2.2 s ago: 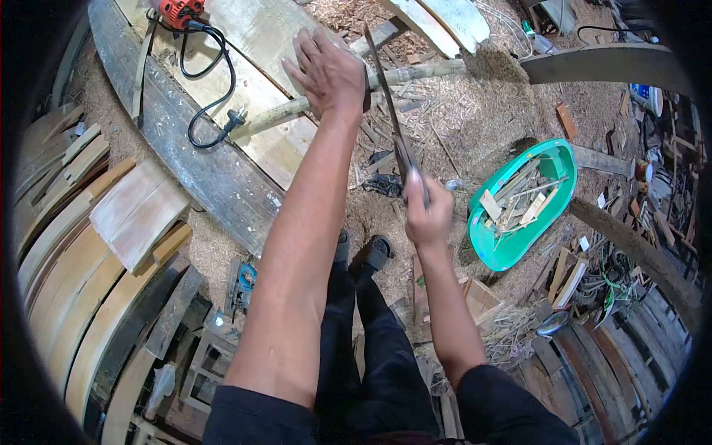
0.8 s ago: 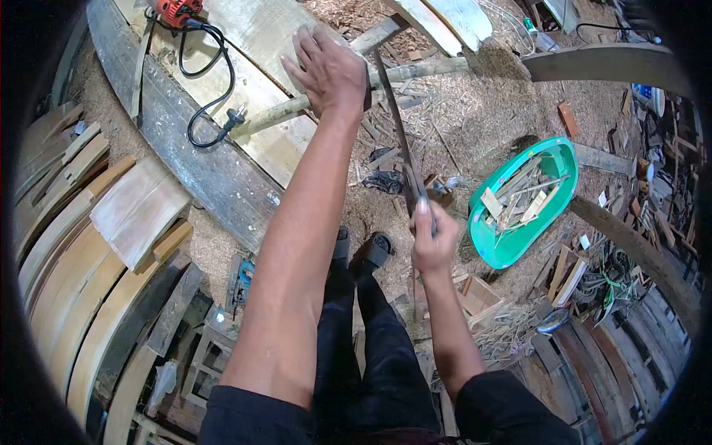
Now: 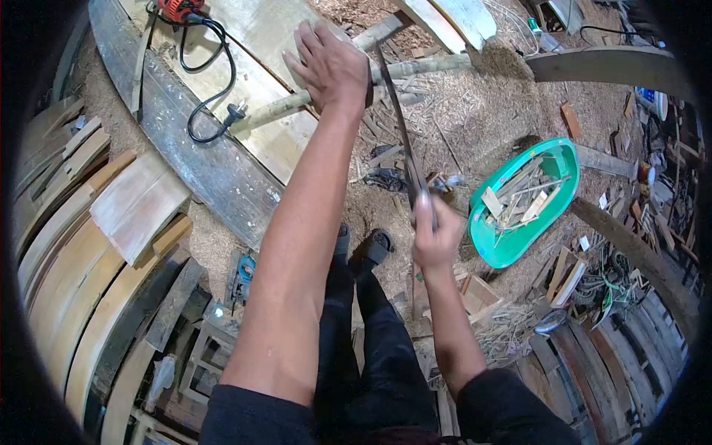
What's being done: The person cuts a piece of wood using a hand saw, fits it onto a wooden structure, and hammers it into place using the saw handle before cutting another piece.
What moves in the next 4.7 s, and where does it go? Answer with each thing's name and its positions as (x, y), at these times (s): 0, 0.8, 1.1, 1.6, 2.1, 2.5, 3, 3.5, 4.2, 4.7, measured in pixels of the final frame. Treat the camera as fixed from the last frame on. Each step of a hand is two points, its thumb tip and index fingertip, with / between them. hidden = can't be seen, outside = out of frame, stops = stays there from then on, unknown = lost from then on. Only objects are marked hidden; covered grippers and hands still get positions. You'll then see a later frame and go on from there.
hand saw: (408, 151) (406, 132) (406, 159) (410, 131) (415, 128) (429, 114) (408, 81) (431, 133) (429, 121) (404, 88)
pale greenish wooden stick: (367, 76) (369, 76) (367, 76) (354, 68) (367, 59) (366, 59) (364, 59) (359, 62) (366, 61) (354, 68)
left hand: (339, 39)/(319, 24) (342, 36)/(318, 22) (338, 35)/(315, 21) (342, 25)/(320, 11) (343, 24)/(320, 6) (334, 25)/(300, 11) (333, 25)/(302, 10) (332, 22)/(302, 9) (337, 26)/(307, 12) (343, 25)/(318, 3)
right hand: (418, 198)/(416, 210) (417, 177)/(413, 193) (417, 198)/(412, 214) (420, 180)/(415, 202) (427, 177)/(426, 197) (446, 165)/(452, 171) (423, 133)/(432, 143) (443, 185)/(449, 193) (443, 174)/(450, 187) (415, 132)/(420, 147)

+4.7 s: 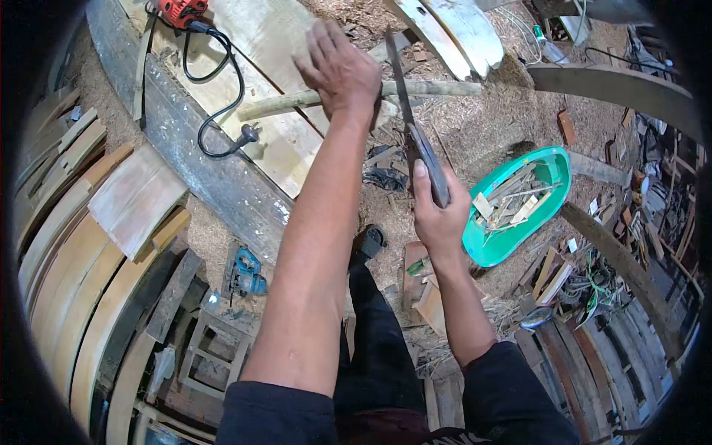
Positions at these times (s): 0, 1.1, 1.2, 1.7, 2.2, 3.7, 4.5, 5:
hand saw: (409, 122) (490, 411) outside outside outside outside hidden hidden
pale greenish wooden stick: (362, 91) (398, 283) (403, 341) outside outside outside outside outside
left hand: (353, 46)/(328, 22) (464, 272)/(446, 261) (477, 340)/(446, 324) outside outside outside outside outside
right hand: (416, 167)/(419, 178) (472, 432)/(465, 415) outside outside outside outside unknown

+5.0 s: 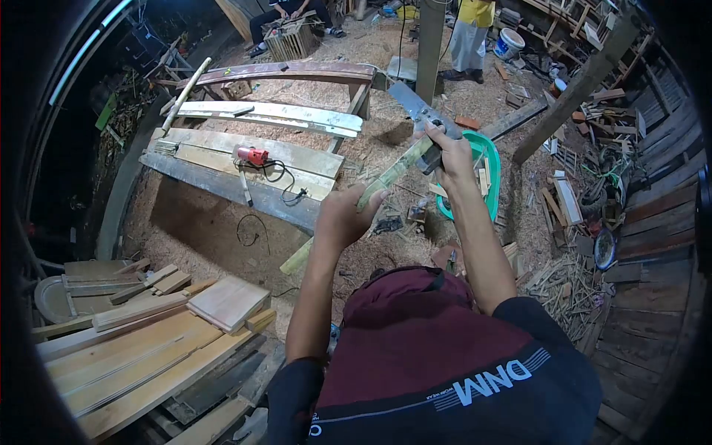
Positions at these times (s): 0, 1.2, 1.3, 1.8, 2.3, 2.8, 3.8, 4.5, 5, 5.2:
hand saw: (424, 118) (453, 116) (459, 131) (501, 162) (599, 257) (567, 303) (527, 282) (520, 265) (515, 270) (513, 273)
pale greenish wooden stick: (362, 200) (372, 192) (372, 202) (435, 223) (519, 246) (559, 268) (514, 265) (509, 264) (505, 270) (504, 274)
left hand: (382, 195)/(365, 202) (378, 181)/(379, 194) (377, 176)/(388, 193) (456, 205)/(459, 215) (502, 251)/(504, 255) (551, 275)/(550, 280) (506, 266)/(510, 264) (509, 259)/(504, 257) (500, 270)/(501, 265) (499, 271)/(499, 268)
right hand: (428, 125)/(426, 124) (433, 132)/(445, 134) (447, 143)/(454, 143) (479, 197)/(488, 202) (571, 261)/(575, 263) (545, 311)/(545, 314) (509, 280)/(517, 285) (509, 267)/(516, 271) (501, 273)/(510, 274) (497, 277)/(508, 279)

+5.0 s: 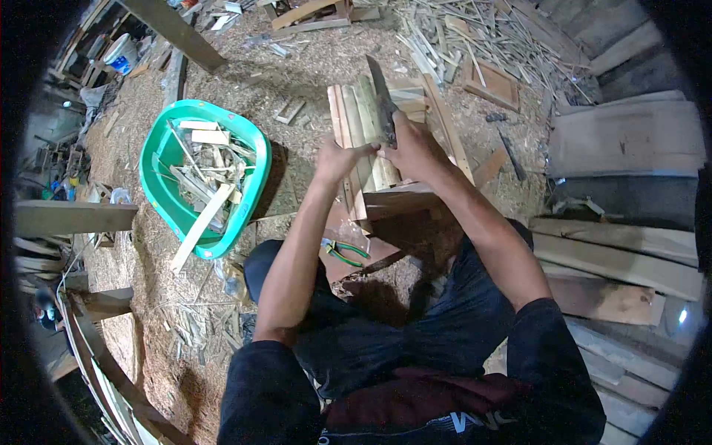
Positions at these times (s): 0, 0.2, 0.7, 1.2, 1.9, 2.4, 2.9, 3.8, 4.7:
hand saw: (384, 102) (393, 109) (393, 112) (392, 110) (390, 108) (395, 100) (399, 91) hidden hidden
left hand: (373, 149)/(363, 140) (375, 152)/(369, 147) (369, 154)/(373, 156) (368, 155)/(373, 157) (366, 154)/(373, 155) (367, 151)/(372, 152) (377, 147)/(380, 110) unknown
right hand: (382, 149)/(393, 120) (391, 162)/(407, 130) (396, 167)/(405, 128) (397, 164)/(408, 126) (391, 157)/(409, 126) (396, 151)/(411, 130) (405, 136)/(409, 117) unknown

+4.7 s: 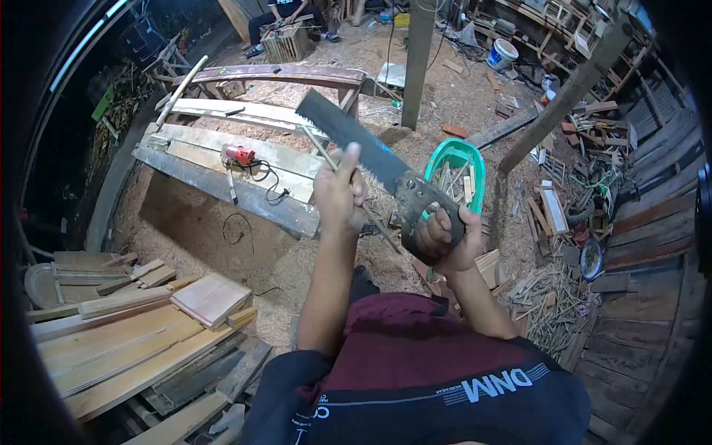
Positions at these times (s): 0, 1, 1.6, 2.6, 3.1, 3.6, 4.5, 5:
hand saw: (384, 169) (293, 156) (334, 130) (331, 170) stops
pale greenish wooden stick: (350, 189) (266, 170) (294, 157) (308, 175) stops
left hand: (350, 145)/(349, 153) (266, 147)/(265, 159) (295, 152)/(288, 149) (316, 165)/(315, 156) stops
right hand: (469, 205)/(449, 227) (362, 158)/(350, 178) (357, 136)/(357, 150) (336, 179)/(340, 185) (335, 180)/(338, 188) stops

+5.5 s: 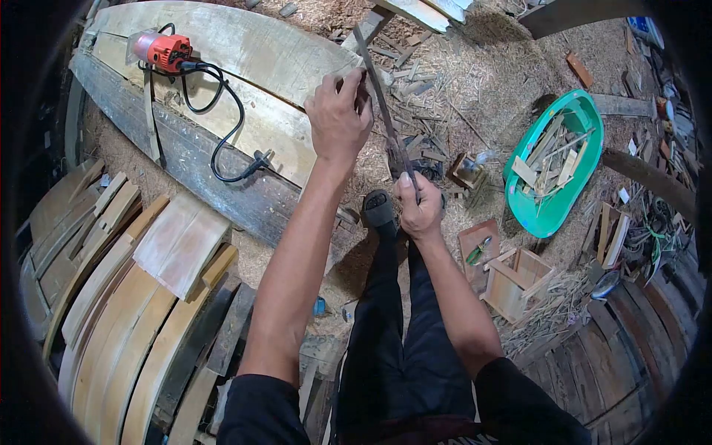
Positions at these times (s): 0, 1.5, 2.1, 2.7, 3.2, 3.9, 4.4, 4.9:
hand saw: (388, 125) (389, 119) (385, 114) (386, 114) (387, 111) (411, 106) (382, 109) (375, 96)
pale greenish wooden stick: (333, 129) (332, 133) (333, 132) (334, 131) (337, 129) (365, 132) (338, 130) (336, 127)
left hand: (360, 98)/(359, 71) (363, 98)/(358, 70) (362, 97)/(357, 70) (366, 98)/(362, 67) (361, 93)/(357, 64) (365, 93)/(354, 63) (345, 93)/(343, 55) (345, 91)/(343, 57)
right hand: (401, 178)/(400, 192) (403, 164)/(402, 185) (402, 160)/(403, 185) (400, 160)/(399, 184) (403, 152)/(406, 176) (435, 152)/(438, 177) (409, 157)/(410, 186) (400, 139)/(405, 164)

